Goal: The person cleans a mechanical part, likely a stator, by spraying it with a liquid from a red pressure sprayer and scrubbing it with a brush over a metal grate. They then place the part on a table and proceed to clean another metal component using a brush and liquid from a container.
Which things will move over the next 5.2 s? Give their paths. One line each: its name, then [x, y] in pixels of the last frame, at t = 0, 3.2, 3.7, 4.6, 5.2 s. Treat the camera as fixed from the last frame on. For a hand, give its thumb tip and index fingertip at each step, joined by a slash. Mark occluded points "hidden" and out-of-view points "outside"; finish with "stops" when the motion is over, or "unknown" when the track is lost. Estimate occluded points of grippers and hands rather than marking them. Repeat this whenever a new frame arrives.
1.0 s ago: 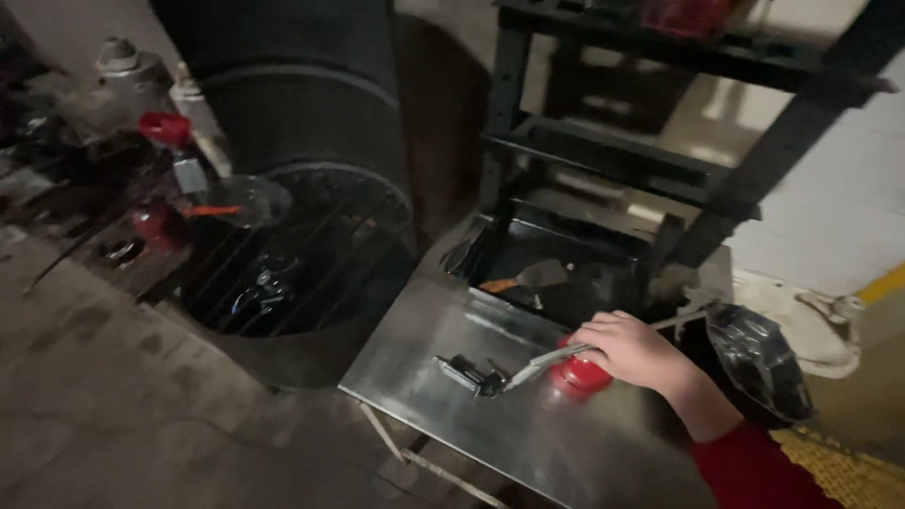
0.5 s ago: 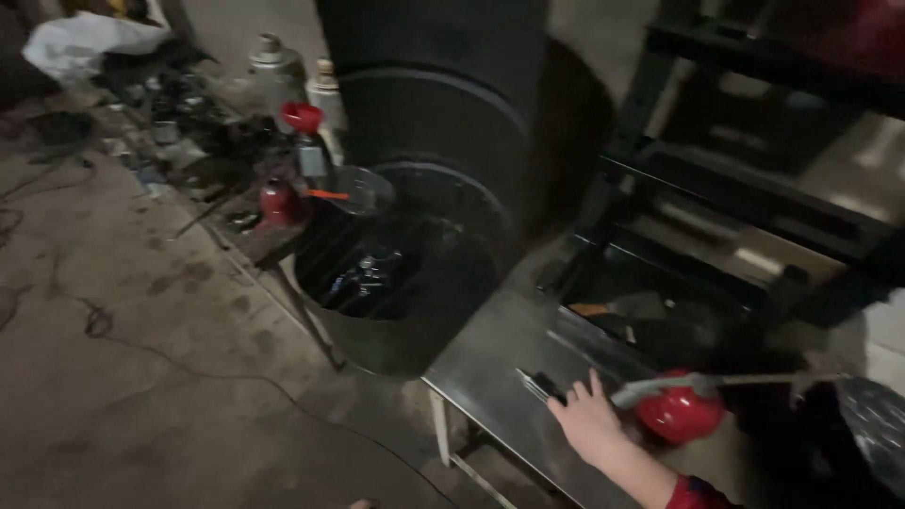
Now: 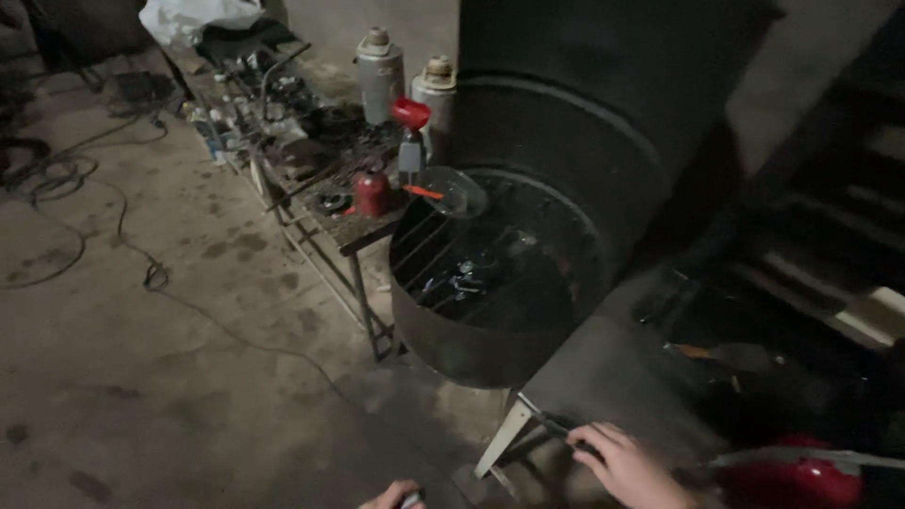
black engine cover with stator: [464, 280] [470, 269] [464, 244] [432, 247] [432, 258]
small black air blow gun: [563, 433] hidden [419, 303] [408, 276] [365, 272]
right hand: [577, 454]/[571, 439] [502, 292]/[452, 258] [485, 280]/[454, 225] [457, 286]/[431, 220] [460, 294]/[435, 229]

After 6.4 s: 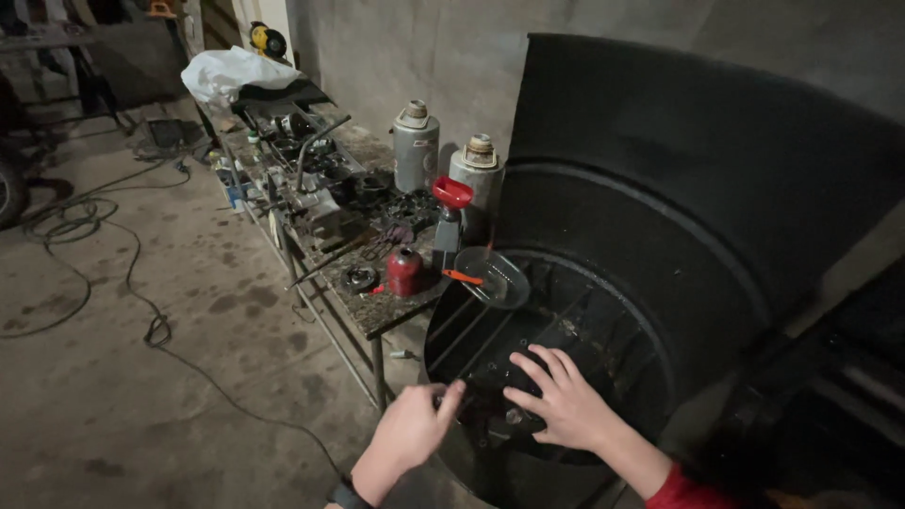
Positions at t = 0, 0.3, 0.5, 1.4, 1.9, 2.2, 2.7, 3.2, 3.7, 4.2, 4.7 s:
black engine cover with stator: [512, 399] [506, 400] [503, 400] [508, 381] [525, 382] [527, 382] [535, 371] [563, 366] [551, 386] stops
small black air blow gun: [445, 396] [448, 373] [447, 373] [482, 418] [454, 423] [457, 408] [477, 412] [485, 423] [486, 432] [506, 431] [485, 436]
left hand: [459, 384]/[447, 403] [470, 368]/[459, 386] [470, 369]/[459, 389] [495, 413]/[471, 431] [471, 420]/[449, 434] [475, 408]/[457, 420] [490, 408]/[470, 421] [504, 433]/[480, 445] [501, 433]/[480, 439] [516, 434]/[491, 444] [497, 433]/[478, 441]
right hand: [535, 438]/[504, 386] [535, 440]/[503, 400] [531, 441]/[502, 399] [526, 427]/[515, 361] [524, 424]/[536, 346] [518, 422]/[544, 347] [523, 403]/[562, 347] [539, 383]/[584, 352] [566, 377]/[591, 383] [570, 381]/[557, 387] [583, 377]/[569, 382]

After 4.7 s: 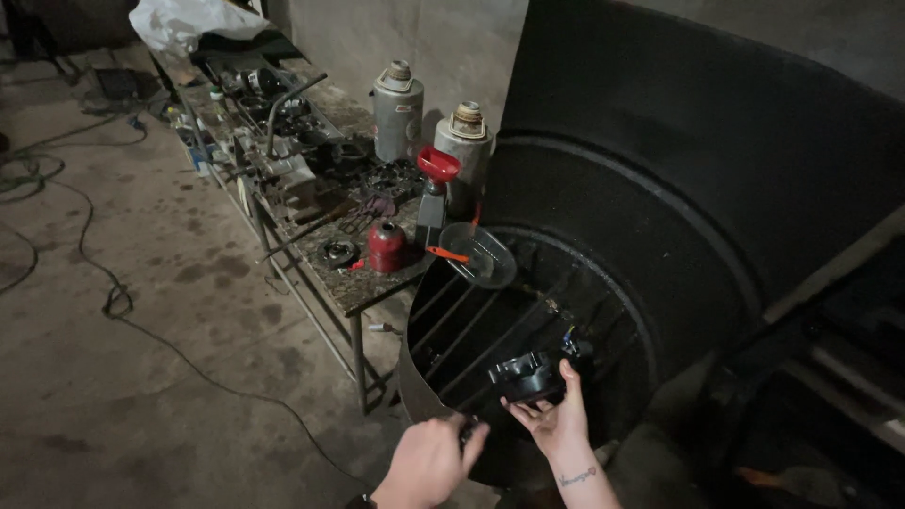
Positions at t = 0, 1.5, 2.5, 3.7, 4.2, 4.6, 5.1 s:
black engine cover with stator: [530, 378] [548, 396] [559, 407] [557, 399] [547, 405] [564, 402] [578, 380]
small black air blow gun: [468, 427] [480, 391] [490, 378] [471, 373] [494, 391] [495, 410] [490, 392]
left hand: [481, 425]/[460, 432] [507, 385]/[499, 394] [516, 370]/[503, 378] [495, 368]/[480, 377] [515, 382]/[497, 401] [516, 391]/[497, 406] [516, 392]/[496, 408]
right hand: [568, 366]/[552, 369] [555, 429]/[572, 356] [563, 451]/[585, 360] [551, 443]/[580, 355] [576, 442]/[570, 364] [577, 443]/[590, 352] [568, 425]/[594, 332]

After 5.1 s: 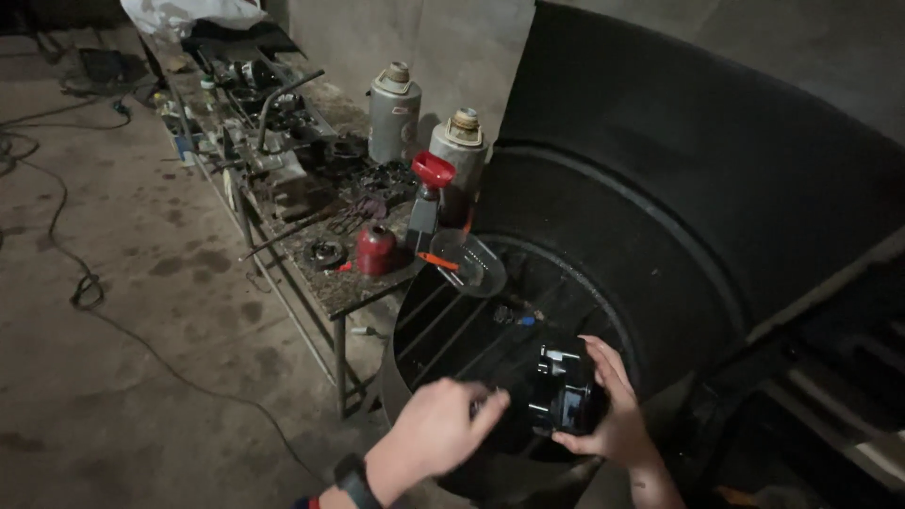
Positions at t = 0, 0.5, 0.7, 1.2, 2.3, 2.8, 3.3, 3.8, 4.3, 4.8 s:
black engine cover with stator: [568, 392] [591, 378] [602, 377] [600, 374] [561, 399] [577, 398] [593, 385] [609, 400] [597, 404] [584, 400]
small black air blow gun: [481, 403] [502, 411] [511, 421] [510, 406] [507, 386] [520, 378] [500, 398] [512, 407] [507, 420] [507, 418]
left hand: [507, 404]/[486, 419] [531, 411]/[516, 423] [537, 418]/[515, 429] [536, 409]/[520, 422] [532, 392]/[514, 401] [541, 384]/[511, 399] [523, 399]/[506, 417] [533, 412]/[502, 429] [528, 415]/[505, 433] [525, 421]/[498, 436]
right hand: [557, 437]/[586, 344] [584, 429]/[625, 337] [597, 429]/[643, 337] [589, 426]/[633, 338] [571, 439]/[600, 362] [572, 450]/[615, 357] [575, 437]/[634, 355] [577, 447]/[655, 367] [570, 454]/[642, 385] [571, 450]/[638, 372]

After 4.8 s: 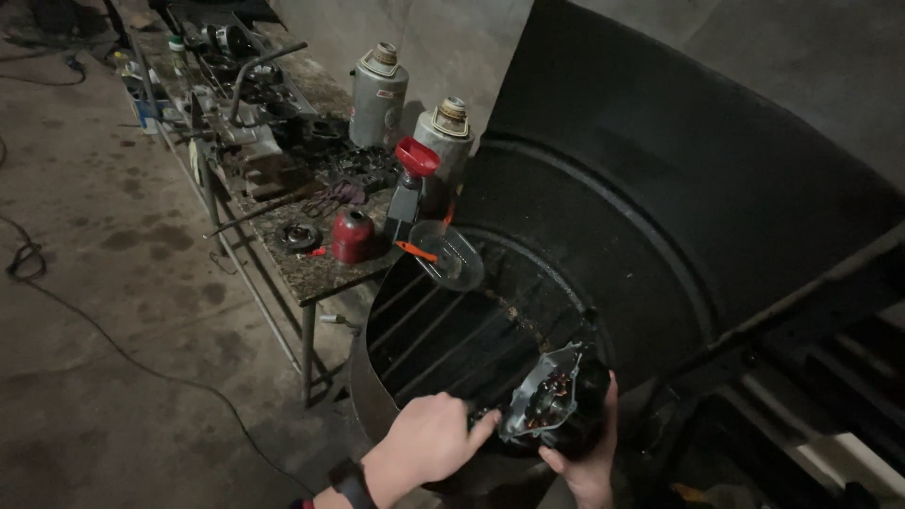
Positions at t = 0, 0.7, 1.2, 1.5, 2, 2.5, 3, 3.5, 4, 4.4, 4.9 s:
black engine cover with stator: [556, 402] [542, 407] [544, 418] [543, 423] [540, 432] [535, 425] [533, 426] [547, 431] [576, 430] [577, 412] [564, 421]
small black air blow gun: [479, 418] [489, 400] [484, 412] [486, 399] [501, 423] [492, 387] [497, 395] [485, 445] [484, 444] [481, 459] [467, 431]
left hand: [499, 422]/[469, 436] [507, 402]/[480, 413] [510, 396]/[496, 408] [518, 404]/[501, 416] [528, 412]/[509, 424] [519, 394]/[502, 402] [524, 401]/[504, 416] [512, 434]/[491, 441] [507, 456]/[475, 464] [499, 460]/[467, 469] [489, 448]/[458, 459]
right hand: [542, 452]/[609, 376] [525, 449]/[593, 375] [554, 460]/[579, 403] unknown

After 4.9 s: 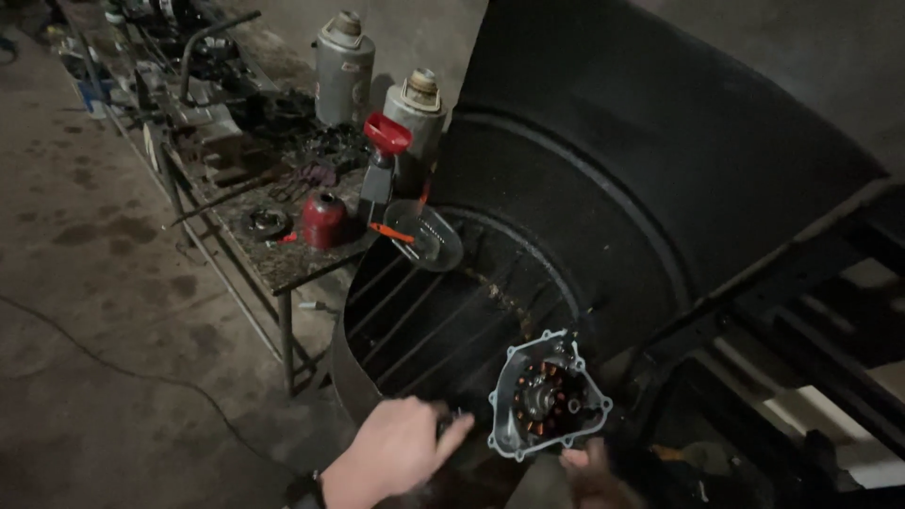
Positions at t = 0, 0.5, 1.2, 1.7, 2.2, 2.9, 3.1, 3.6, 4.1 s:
black engine cover with stator: [547, 397] [531, 408] [508, 413] [511, 412] [499, 429] [501, 419] [505, 413] [511, 422] [524, 413]
small black air blow gun: [450, 418] [453, 428] [452, 400] [466, 414] [463, 430] [440, 401] [444, 398] [448, 442] [451, 413]
left hand: [473, 434]/[442, 446] [473, 425]/[455, 431] [477, 403]/[456, 418] [492, 418]/[485, 424] [488, 412]/[466, 424] [462, 408]/[433, 420] [466, 411]/[432, 425] [465, 430]/[425, 444] [472, 426]/[436, 437]
right hand: [609, 478]/[588, 440] [561, 448]/[542, 398] [529, 461]/[535, 395] [541, 454]/[520, 403] [527, 461]/[519, 401] [516, 466]/[537, 374] [513, 467]/[537, 373] [527, 469]/[547, 376] [523, 471]/[555, 372]

